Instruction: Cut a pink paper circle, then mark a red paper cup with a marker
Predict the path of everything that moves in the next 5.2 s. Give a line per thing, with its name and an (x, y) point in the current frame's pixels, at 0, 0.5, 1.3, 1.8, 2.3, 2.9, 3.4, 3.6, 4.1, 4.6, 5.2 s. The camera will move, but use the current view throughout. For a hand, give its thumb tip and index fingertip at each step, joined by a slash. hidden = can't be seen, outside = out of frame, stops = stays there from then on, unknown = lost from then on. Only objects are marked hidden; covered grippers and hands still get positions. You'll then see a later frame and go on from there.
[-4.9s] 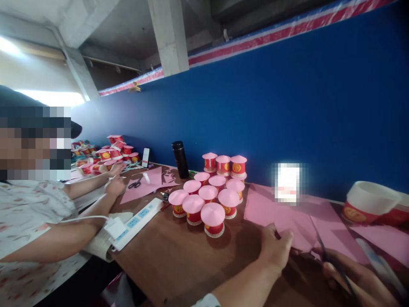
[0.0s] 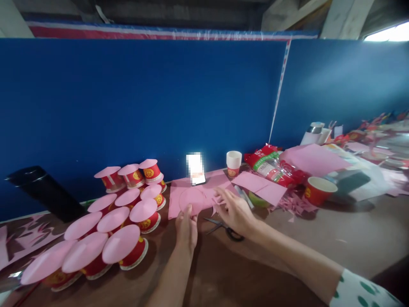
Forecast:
pink paper circle: hidden (192, 202) (192, 202) (194, 202) (195, 202) (191, 202) (190, 201) (192, 201) (194, 202) (199, 204) (201, 204)
black-handled scissors: (224, 227) (225, 223) (240, 214) (224, 204) (224, 214) (222, 218) (223, 221) (225, 219) (224, 217) stops
right hand: (216, 206)/(212, 192) (234, 231)/(231, 227) (237, 213)/(230, 205) (224, 211)/(220, 202) (221, 220)/(218, 212) (220, 226)/(217, 218) (220, 225)/(217, 217) (220, 225)/(217, 217) (220, 224)/(217, 215) (220, 223)/(216, 212) (221, 220)/(216, 210)

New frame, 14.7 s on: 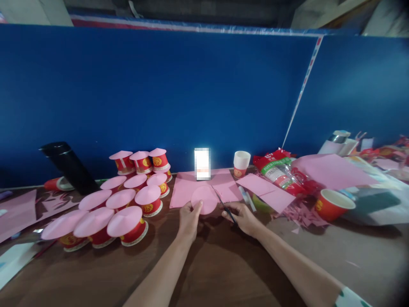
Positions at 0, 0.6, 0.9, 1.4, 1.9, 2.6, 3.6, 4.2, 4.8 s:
pink paper circle: (204, 200) (203, 199) (202, 199) (201, 199) (199, 199) (199, 201) (197, 202) (190, 198) (188, 200)
black-handled scissors: (226, 210) (227, 211) (227, 211) (227, 211) (230, 207) (233, 197) (235, 196) (232, 196) (230, 202)
left hand: (202, 201)/(203, 204) (201, 200)/(202, 204) (200, 200)/(201, 204) (199, 199)/(200, 203) (198, 200)/(198, 199) (200, 203)/(197, 199) (198, 205)/(188, 193) (193, 202)/(189, 195) (189, 203)/(175, 193)
right hand: (222, 214)/(219, 210) (222, 215)/(219, 211) (221, 215)/(219, 212) (221, 215)/(220, 215) (226, 208)/(230, 204) (233, 204)/(236, 201) (238, 201)/(236, 192) (237, 202)/(235, 195) (233, 208)/(230, 202)

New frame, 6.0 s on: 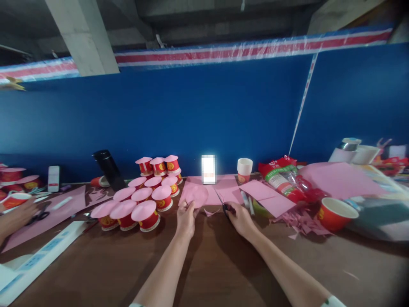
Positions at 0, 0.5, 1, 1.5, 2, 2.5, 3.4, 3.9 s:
pink paper circle: (197, 196) (198, 190) (197, 187) (197, 189) (204, 189) stops
left hand: (196, 200)/(193, 198) (201, 194)/(198, 194) (198, 194)/(196, 196) (197, 192)/(197, 195) (203, 195)/(204, 199) (205, 196)/(206, 201) stops
right hand: (228, 211)/(224, 205) (224, 208)/(223, 201) (221, 213)/(219, 203) (217, 218)/(216, 208) stops

